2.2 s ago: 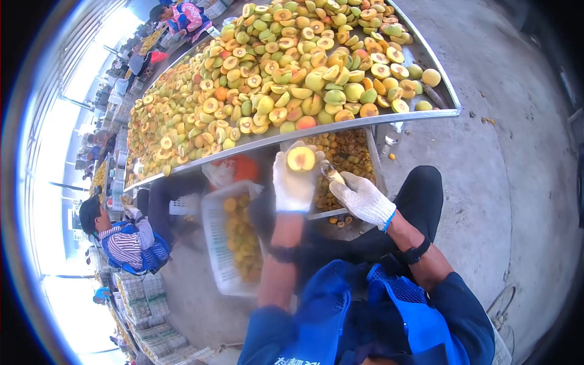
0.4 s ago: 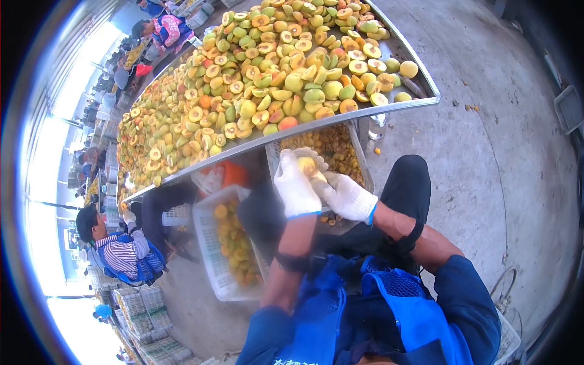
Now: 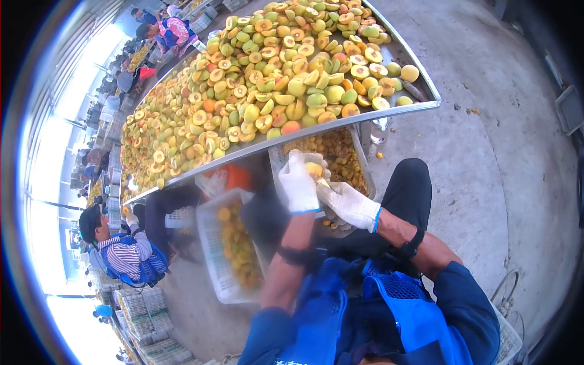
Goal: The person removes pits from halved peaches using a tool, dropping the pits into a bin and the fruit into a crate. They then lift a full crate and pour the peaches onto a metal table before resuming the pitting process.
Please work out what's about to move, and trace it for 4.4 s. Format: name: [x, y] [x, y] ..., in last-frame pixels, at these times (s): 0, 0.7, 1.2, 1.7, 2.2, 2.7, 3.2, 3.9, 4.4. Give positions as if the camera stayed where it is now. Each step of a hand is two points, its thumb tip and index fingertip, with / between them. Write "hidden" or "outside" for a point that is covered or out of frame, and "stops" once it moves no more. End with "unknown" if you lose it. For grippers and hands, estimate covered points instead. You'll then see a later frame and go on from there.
yellow peach half: [313, 170] [316, 177] [323, 176] [327, 168] hidden hidden hidden hidden hidden
metal pitting tool: [323, 185] [324, 188] [328, 188] [327, 183] [327, 179] [327, 175] [342, 177] hidden hidden
left hand: [294, 152]/[317, 159] [303, 157]/[325, 170] [313, 159]/[328, 167] [309, 150]/[328, 162] [303, 156]/[320, 166] [222, 206]/[222, 205] [212, 209]/[206, 207] [299, 117]/[295, 121] [301, 114]/[295, 119]
right hand: [320, 190]/[317, 202] [323, 191]/[323, 213] [325, 195]/[325, 216] [330, 191]/[328, 195] [327, 191]/[332, 188] [334, 189]/[333, 167] [353, 182]/[356, 179] [350, 163]/[352, 162] [366, 98]/[364, 96]

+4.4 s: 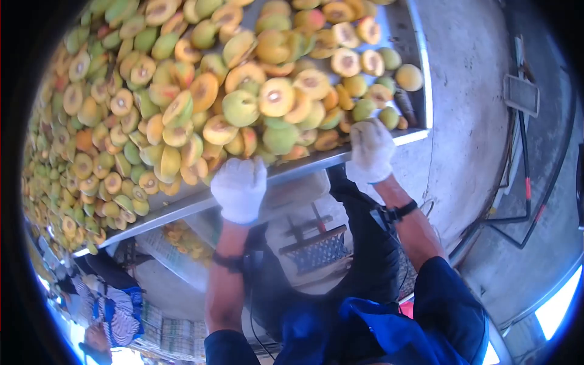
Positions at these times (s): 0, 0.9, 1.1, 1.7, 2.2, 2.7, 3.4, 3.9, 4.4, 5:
left hand: [258, 158]/[251, 172] [337, 273]/[320, 270] [415, 235]/[395, 231] [352, 188]/[346, 193] [477, 119]/[464, 114] [477, 1]/[472, 5] [468, 100]/[462, 89] [506, 82]/[501, 86] [461, 4]/[460, 7] [447, 19]/[449, 28]
right hand: [356, 131]/[356, 130] [444, 202]/[440, 202] [453, 213]/[448, 212] [490, 192]/[487, 196] [509, 102]/[507, 104] [517, 40]/[513, 43] unknown

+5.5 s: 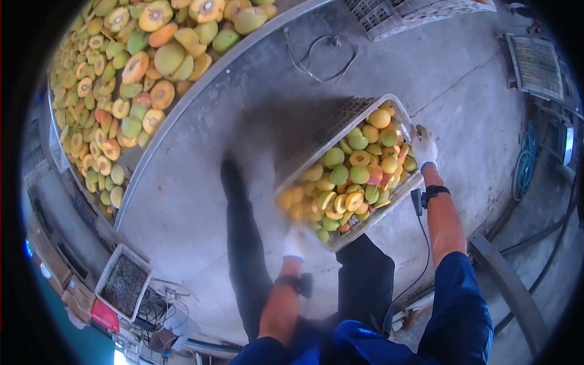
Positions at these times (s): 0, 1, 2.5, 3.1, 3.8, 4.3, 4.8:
white plastic crate: [349, 172] [338, 179] [153, 133] [170, 148] [142, 93] [93, 63] [93, 70]
left hand: [294, 222]/[297, 220] [268, 207]/[278, 202] [47, 197]/[69, 211] [58, 211]/[79, 217] [49, 175]/[60, 178] unknown
right hand: [417, 128]/[417, 127] [396, 147]/[403, 142] outside/[346, 8] [374, 76]/[358, 81] [287, 119]/[287, 78] unknown

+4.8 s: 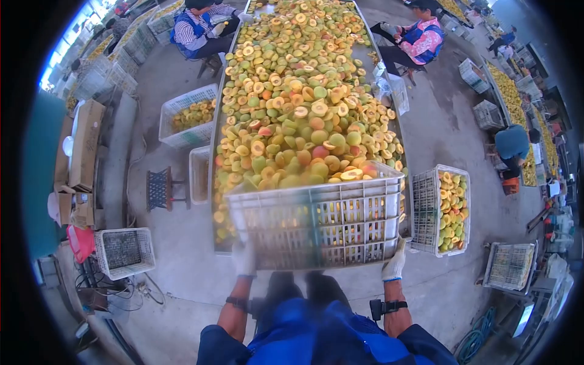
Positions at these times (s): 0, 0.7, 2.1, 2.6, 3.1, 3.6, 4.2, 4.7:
white plastic crate: [317, 219] [323, 167] [315, 167] [317, 172] [302, 130] [300, 112] [305, 109] [319, 123]
left hand: [250, 237]/[242, 235] [244, 164]/[246, 176] [254, 143]/[244, 142] [256, 200]/[248, 191] [229, 148]/[245, 150] [237, 137]/[257, 139] [230, 116]/[231, 115] [245, 166]/[245, 167]
right hand: [404, 239]/[394, 232] [424, 121]/[411, 122] [393, 154]/[406, 152] [406, 185]/[395, 181] [396, 94]/[387, 96] [374, 106]/[378, 103] [340, 124]/[361, 122] [365, 144]/[372, 138]

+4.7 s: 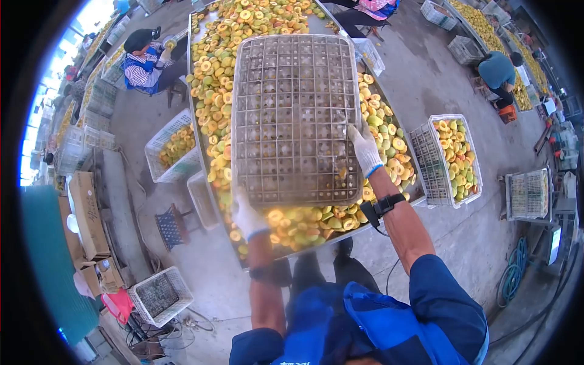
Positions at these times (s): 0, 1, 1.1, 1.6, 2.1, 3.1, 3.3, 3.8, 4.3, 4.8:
white plastic crate: [296, 120] [285, 166] [283, 167] [284, 171] [302, 151] [411, 286] [405, 301] [396, 313] [381, 334] [375, 310]
orange peach half: hidden hidden hidden hidden hidden [334, 284] [334, 292] [345, 287] [335, 309] [340, 301]
left hand: [238, 189]/[240, 188] [241, 263]/[239, 252] [239, 267]/[237, 255] [243, 270]/[240, 257] [267, 298]/[253, 279] [370, 318]/[369, 304] [397, 325]/[396, 312] [419, 317]/[420, 309] [410, 332]/[409, 324] [368, 305]/[364, 299]
right hand: [349, 126]/[355, 116] [352, 185]/[355, 169] [349, 186]/[352, 169] [356, 185]/[355, 168] [400, 174]/[393, 146] [432, 324]/[434, 315] [425, 327]/[423, 322] [406, 338]/[405, 332] [388, 354]/[387, 350] [380, 334]/[382, 338]

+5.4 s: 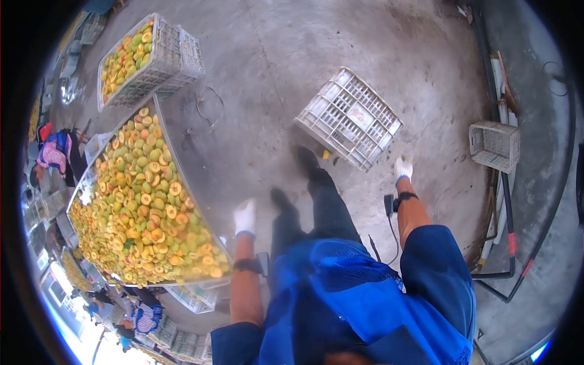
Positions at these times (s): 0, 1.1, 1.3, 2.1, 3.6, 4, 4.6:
orange peach half: [326, 154] [326, 154] [327, 156] [276, 269] [253, 356] [242, 357] [224, 351]
left hand: [252, 200]/[251, 199] [290, 209]/[297, 207] [293, 209]/[300, 206] [271, 264]/[275, 253] [251, 355]/[248, 350] [240, 353]/[238, 349] [221, 348]/[220, 344]
right hand: [398, 156]/[398, 156] [327, 158]/[334, 148] [326, 157]/[331, 150] [286, 270]/[277, 259] [268, 351]/[258, 347] [266, 301]/[263, 294] [276, 313]/[280, 308]

